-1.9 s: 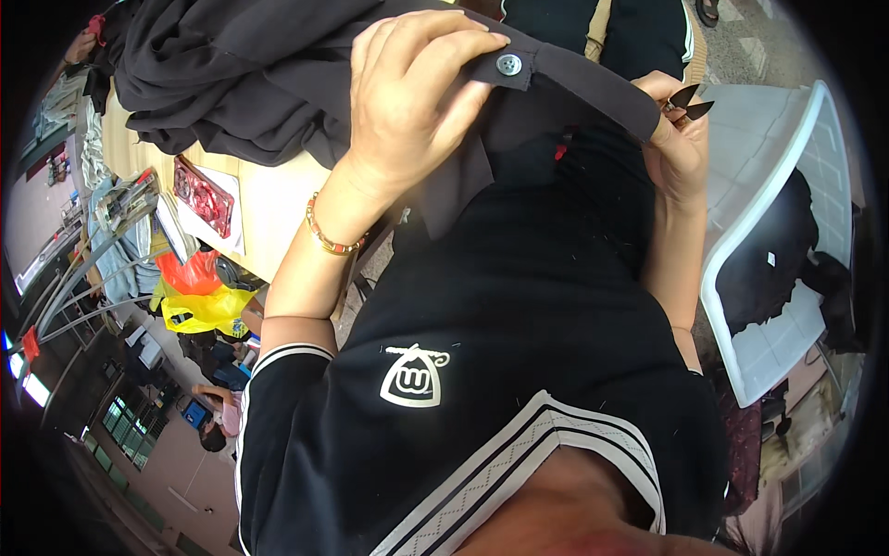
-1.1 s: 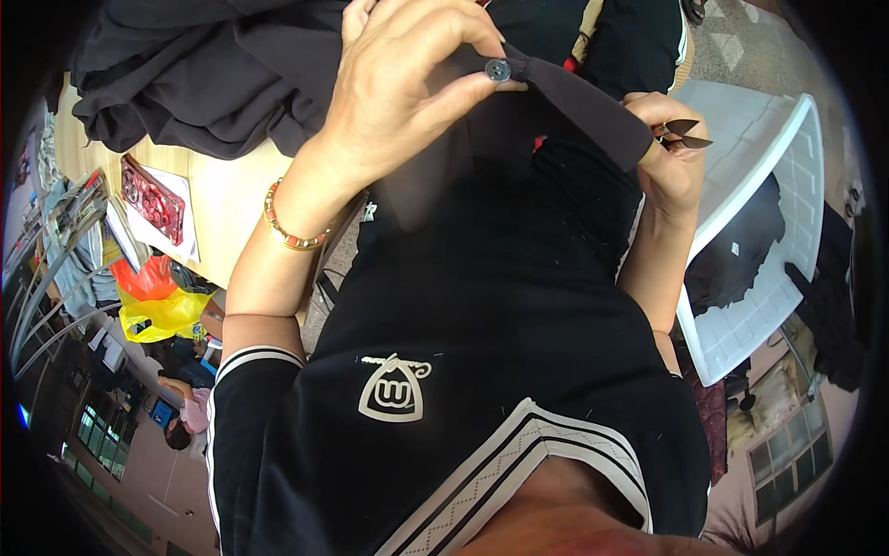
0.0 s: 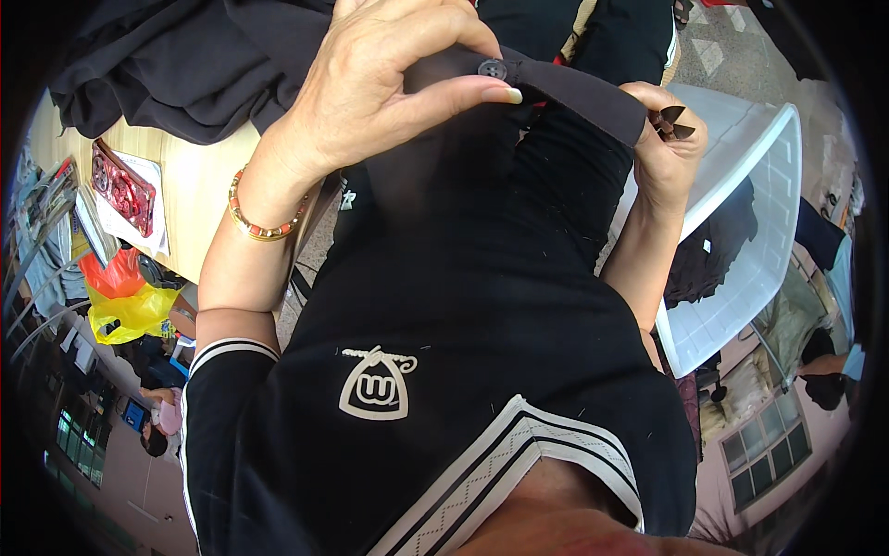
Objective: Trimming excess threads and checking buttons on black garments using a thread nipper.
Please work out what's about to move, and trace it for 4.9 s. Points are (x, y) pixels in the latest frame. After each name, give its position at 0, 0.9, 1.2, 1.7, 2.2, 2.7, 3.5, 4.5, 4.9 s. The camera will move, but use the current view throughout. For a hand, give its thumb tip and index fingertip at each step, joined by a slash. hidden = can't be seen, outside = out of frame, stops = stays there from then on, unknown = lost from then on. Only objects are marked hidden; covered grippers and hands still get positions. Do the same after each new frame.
thread nipper: (668, 124) (546, 80) (542, 81) (546, 84) (539, 86) (528, 84) (531, 68) (541, 53) (513, 42)
black buttoned garment: (292, 76) (277, 81) (276, 87) (278, 89) (280, 90) (278, 91) (276, 85) (255, 50) (252, 56)
left hand: (499, 103)/(488, 65) (498, 74)/(486, 52) (500, 77)/(489, 55) unknown
right hand: (617, 115)/(617, 92) (554, 106)/(538, 54) (554, 107)/(534, 60) (558, 107)/(542, 60) (549, 106)/(529, 63) (545, 98)/(528, 60) (541, 86)/(531, 47) (524, 76)/(537, 20) (513, 63)/(515, 9)

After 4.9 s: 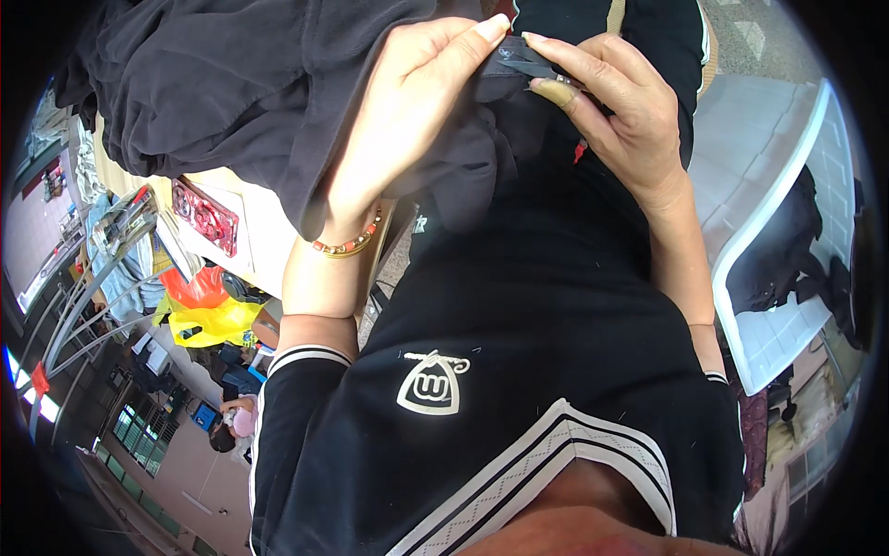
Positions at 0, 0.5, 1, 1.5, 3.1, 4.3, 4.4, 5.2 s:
thread nipper: (542, 68) (545, 66) (537, 67) (585, 87) (530, 89) hidden hidden hidden
black buttoned garment: (313, 108) (317, 117) (318, 118) (296, 96) (249, 81) (390, 234) stops
black buttoned garment: hidden hidden hidden hidden hidden outside outside (91, 53)
left hand: (495, 40)/(515, 40) (487, 38)/(506, 41) (484, 35)/(505, 40) (501, 54)/(506, 55) (396, 14)/outside (298, 228)/(293, 199) (277, 186)/(273, 155) (45, 354)/(36, 336)
right hand: (548, 87)/(534, 36) (552, 87)/(542, 42) (548, 89)/(536, 48) (568, 99)/(562, 79) (483, 141)/(488, 45) unknown

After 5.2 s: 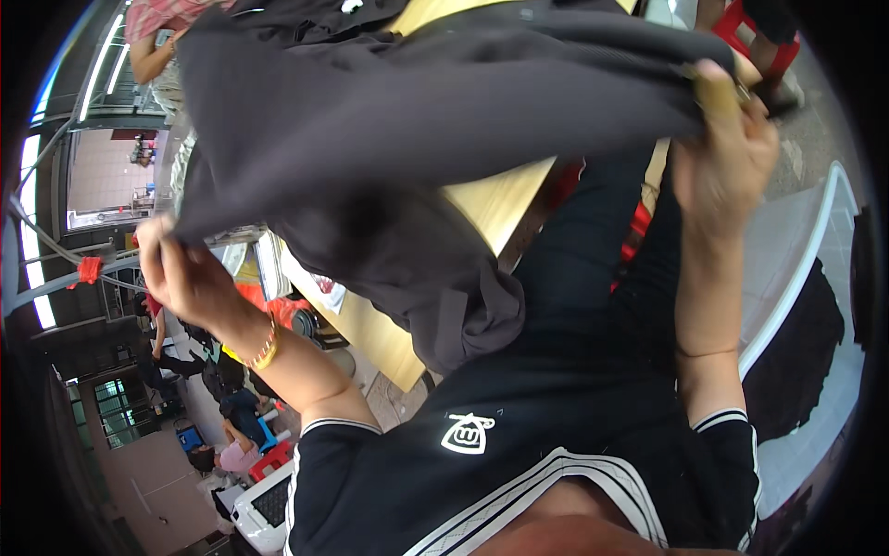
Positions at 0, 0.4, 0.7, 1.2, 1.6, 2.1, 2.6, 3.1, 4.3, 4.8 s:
thread nipper: (743, 92) (700, 182) (690, 191) (596, 168) (589, 165) (588, 166) (601, 168) (570, 145) (609, 180) (640, 186)
black buttoned garment: (431, 111) (492, 165) (500, 188) (475, 182) (468, 183) (468, 188) (462, 189) (456, 186) (468, 193) (476, 175)
left hand: (161, 235)/(163, 217) (473, 213)/(479, 190) (564, 153)/(566, 145) (552, 134)/(563, 140) (558, 143)/(568, 151) (554, 147)/(566, 146) (557, 150)/(560, 153) (519, 122)/(528, 120) (480, 160)/(493, 148) (450, 109)/(466, 112)
right hand: (706, 84)/(692, 42) (675, 183)/(671, 166) (665, 190)/(659, 179) (592, 184)/(593, 148) (586, 180)/(583, 144) (587, 182)/(584, 149) (580, 179)/(582, 162) (566, 160)/(564, 122) (589, 184)/(597, 160) (651, 171)/(644, 156)

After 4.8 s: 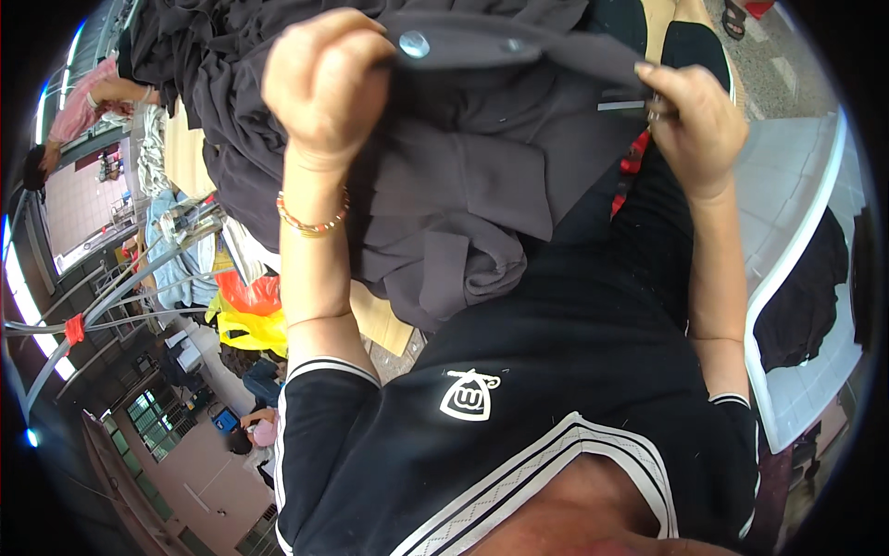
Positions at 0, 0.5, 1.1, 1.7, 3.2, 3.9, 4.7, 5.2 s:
thread nipper: (639, 106) outside (593, 204) (505, 283) outside outside (671, 94) (665, 94)
black buttoned garment: (417, 118) (416, 27) (422, 64) (387, 114) (379, 132) (344, 98) (375, 4) (250, 105)
left hand: (366, 43)/(383, 42) outside (425, 23)/outside (391, 52)/(392, 28) (399, 54)/(405, 29) outside (453, 16)/outside outside
right hand: (651, 86)/(643, 69) outside (604, 162)/(591, 142) (493, 246)/(453, 222) (493, 12)/outside outside (663, 107)/(664, 79) (663, 102)/(662, 77)

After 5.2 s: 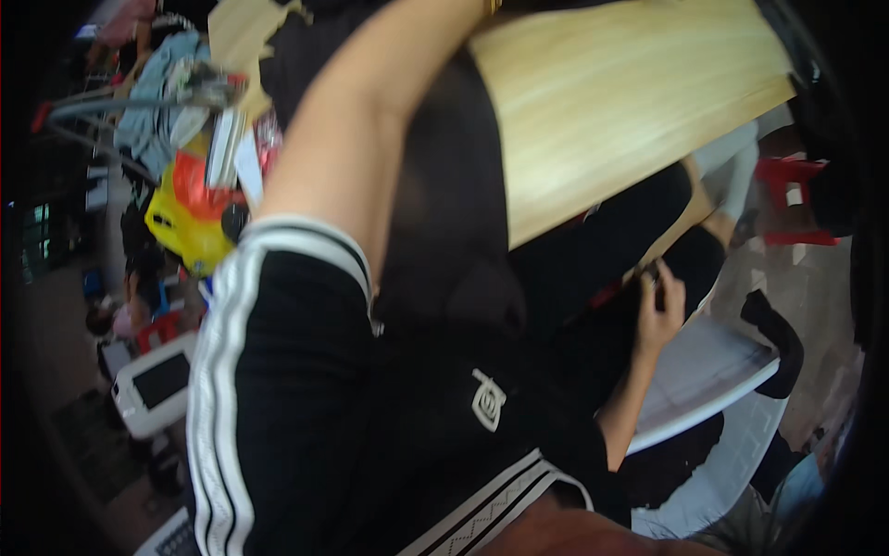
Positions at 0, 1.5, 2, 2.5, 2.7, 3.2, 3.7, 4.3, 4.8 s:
thread nipper: (653, 275) (666, 258) (666, 257) (669, 270) (630, 298) (578, 346) (566, 361) (635, 363) (691, 362)
black buttoned garment: (444, 229) (444, 229) (444, 229) (455, 213) (450, 232) (484, 280) (489, 280) (552, 242) (594, 250)
left hand: outside (464, 304)/(463, 303) (467, 302)/(466, 302) (482, 340)/(496, 338) (492, 367)/(513, 350) (431, 325)/(444, 310) (412, 299)/(440, 289) (403, 132)/(440, 111) (556, 307)/(566, 282)
right hand: (647, 279)/(660, 264) (659, 263)/(669, 251) (662, 262)/(670, 250) (658, 268)/(666, 253) (632, 298)/(637, 274) (537, 343)/(556, 298) (536, 348)/(537, 324) (661, 369)/(652, 359) (689, 355)/(663, 370)

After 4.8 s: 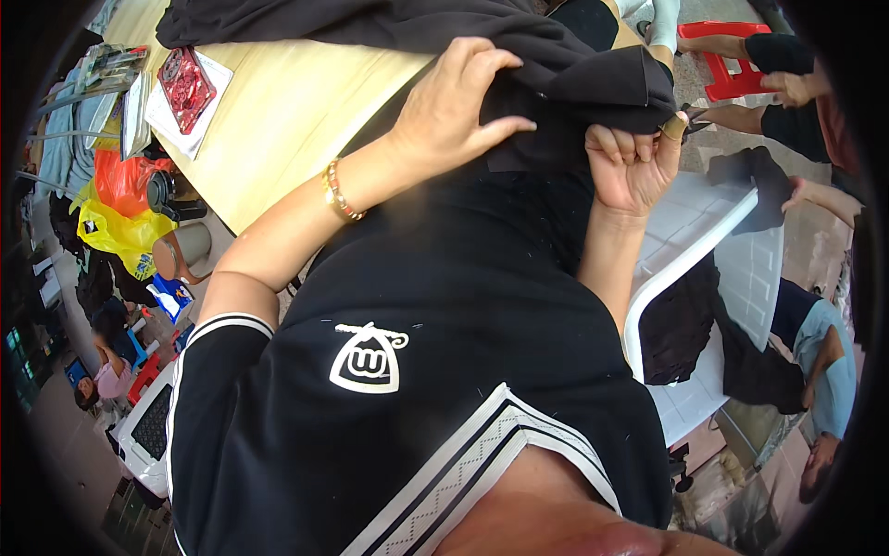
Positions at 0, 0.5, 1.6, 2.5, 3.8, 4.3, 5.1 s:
thread nipper: (690, 121) (682, 122) (526, 68) (525, 77) (554, 110) (535, 134) (529, 140)
black buttoned garment: (535, 63) (490, 68) (442, 49) (441, 59) (373, 75) (346, 73) (377, 3)
left hand: (516, 110)/(516, 67) (462, 61)/(481, 48) (483, 46)/(504, 53) (469, 52)/(499, 35) (472, 113)/(499, 94) (430, 98)/(467, 88) (364, 95)/(372, 8)
right hand: (684, 116)/(665, 138) (661, 109)/(662, 116) (516, 83)/(527, 50) (517, 92)/(528, 57) (528, 111)/(533, 86) (530, 125)/(533, 108) (502, 148)/(538, 88)

